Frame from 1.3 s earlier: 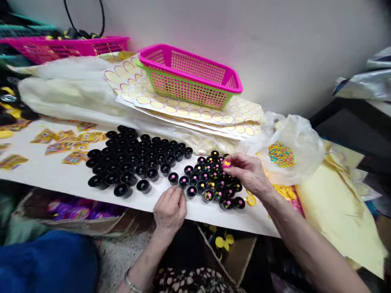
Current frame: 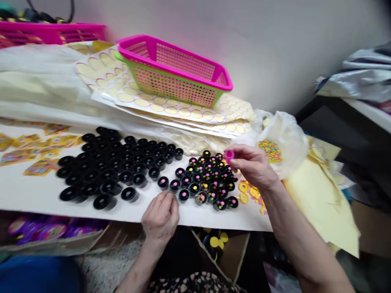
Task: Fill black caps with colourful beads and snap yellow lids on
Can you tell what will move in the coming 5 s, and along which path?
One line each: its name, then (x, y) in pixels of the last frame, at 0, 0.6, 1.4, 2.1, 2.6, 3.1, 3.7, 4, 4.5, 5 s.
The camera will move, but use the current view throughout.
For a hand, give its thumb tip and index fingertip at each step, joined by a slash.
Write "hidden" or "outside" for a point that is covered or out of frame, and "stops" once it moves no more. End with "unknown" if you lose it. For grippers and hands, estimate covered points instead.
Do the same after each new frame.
small pink scoop: (229, 155) (231, 162) (234, 172) (260, 154) (272, 146) (261, 145) (218, 167) (200, 167) (232, 156) (263, 146)
right hand: (233, 162)/(228, 153) (264, 147)/(261, 146) (234, 177)/(235, 167) (205, 178)/(205, 183) (268, 148)/(266, 144) (260, 147)/(259, 145) (219, 172)/(215, 167) (200, 169)/(195, 169) (197, 171)/(197, 175) (260, 149)/(259, 144)

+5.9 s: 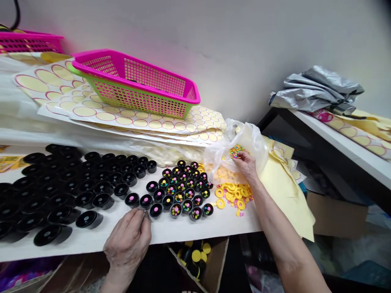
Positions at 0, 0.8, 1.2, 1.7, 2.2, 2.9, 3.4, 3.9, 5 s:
small pink scoop: (239, 155) (240, 154) (208, 185) (178, 201) (180, 197) (222, 168) (239, 156) (206, 171) (231, 160)
right hand: (234, 158)/(235, 155) (236, 157)/(238, 154) (206, 193)/(207, 182) (176, 205)/(173, 205) (179, 200)/(173, 202) unknown

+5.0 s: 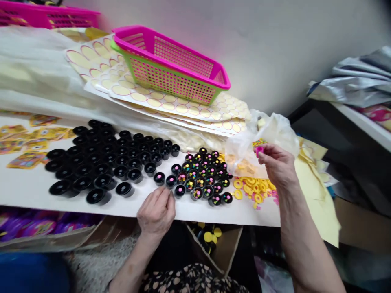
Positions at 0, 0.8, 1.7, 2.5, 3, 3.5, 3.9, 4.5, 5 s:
small pink scoop: (259, 151) (262, 149) (257, 150) (223, 184) (234, 173) (243, 164) (254, 157) (266, 150) (195, 165)
left hand: (171, 195)/(171, 189) (171, 193)/(171, 188) (171, 194)/(173, 189) (173, 198)/(176, 192) (174, 200)/(179, 191) (173, 200)/(177, 193) (165, 193)/(155, 181) (166, 183)/(159, 168) (164, 189)/(160, 170)
right hand: (257, 153)/(257, 148) (259, 151)/(261, 149) (260, 152)/(257, 154) (223, 191)/(221, 181) (193, 195)/(188, 198) (242, 168)/(239, 159) (257, 151)/(255, 150) (264, 152)/(267, 149) (195, 170)/(190, 170)

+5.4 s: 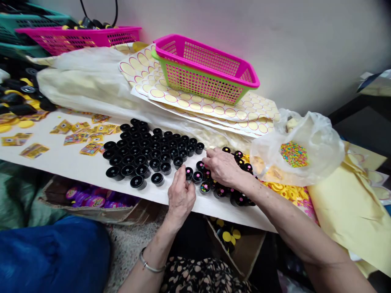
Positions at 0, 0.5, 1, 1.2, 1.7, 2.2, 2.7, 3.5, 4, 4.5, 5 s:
small pink scoop: (235, 158) (255, 154) (283, 148) (296, 148) (246, 172) (269, 157) (286, 147) (284, 149) (271, 165) (192, 176) (207, 167)
left hand: (188, 182)/(186, 164) (189, 180)/(183, 163) (191, 176)/(183, 162) (190, 176)/(183, 162) (190, 181)/(186, 166) (188, 183)/(187, 166) (189, 181)/(185, 166) (190, 177)/(183, 165) (191, 180)/(188, 168) stops
right hand: (210, 167)/(208, 169) (257, 161)/(251, 157) (280, 152)/(280, 152) (289, 150)/(291, 149) (246, 176)/(245, 167) (204, 178)/(205, 181) (281, 149)/(282, 142) (279, 152)/(277, 150) (266, 170)/(269, 161) (197, 174)/(196, 180) (206, 171)/(201, 171)

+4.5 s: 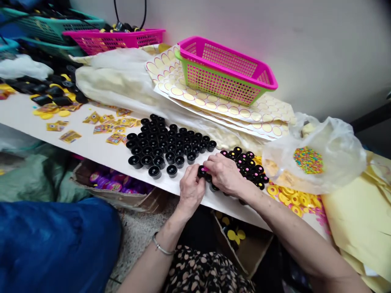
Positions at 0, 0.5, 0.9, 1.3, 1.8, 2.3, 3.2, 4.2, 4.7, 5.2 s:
small pink scoop: (205, 170) (221, 162) (312, 159) (310, 157) (307, 155) (301, 157) stops
black plastic cap: (248, 196) (248, 196) (248, 196) (248, 196) (248, 196) (248, 196) (249, 195) (255, 206) (254, 210) (259, 216)
yellow snap-on lid: hidden hidden hidden hidden hidden (280, 196) (285, 208) (278, 214) (255, 207) (257, 210)
right hand: (210, 169)/(208, 174) (219, 166)/(215, 165) (309, 163)/(311, 157) (286, 158)/(284, 158) (304, 152)/(302, 153) (297, 215)/(295, 212) (294, 211)/(290, 215) (281, 222)/(283, 212) (258, 215)/(254, 206) (261, 218)/(260, 208)

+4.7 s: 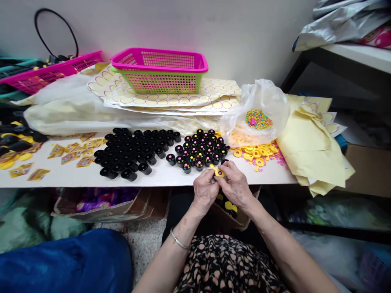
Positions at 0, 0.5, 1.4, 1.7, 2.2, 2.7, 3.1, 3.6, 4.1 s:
black plastic cap: (218, 175) (220, 176) (220, 173) (220, 176) (222, 175) (221, 176) (220, 176) (219, 174) (229, 192)
yellow snap-on lid: (218, 172) (219, 173) (219, 170) (219, 173) (221, 172) (219, 170) (219, 173) (219, 171) (228, 189)
left hand: (216, 179)/(220, 178) (222, 168)/(222, 176) (222, 165)/(223, 172) (222, 166)/(223, 172) (222, 165)/(222, 172) (224, 174)/(224, 174) (220, 165)/(221, 170) (218, 163)/(221, 168) (240, 199)/(235, 185)
right hand: (220, 176)/(215, 171) (220, 177)/(218, 170) (232, 159)/(231, 153) (225, 167)/(220, 170) (221, 164)/(221, 170) (222, 167)/(222, 174) (220, 164)/(221, 171) (220, 161)/(222, 167) (233, 182)/(234, 185)

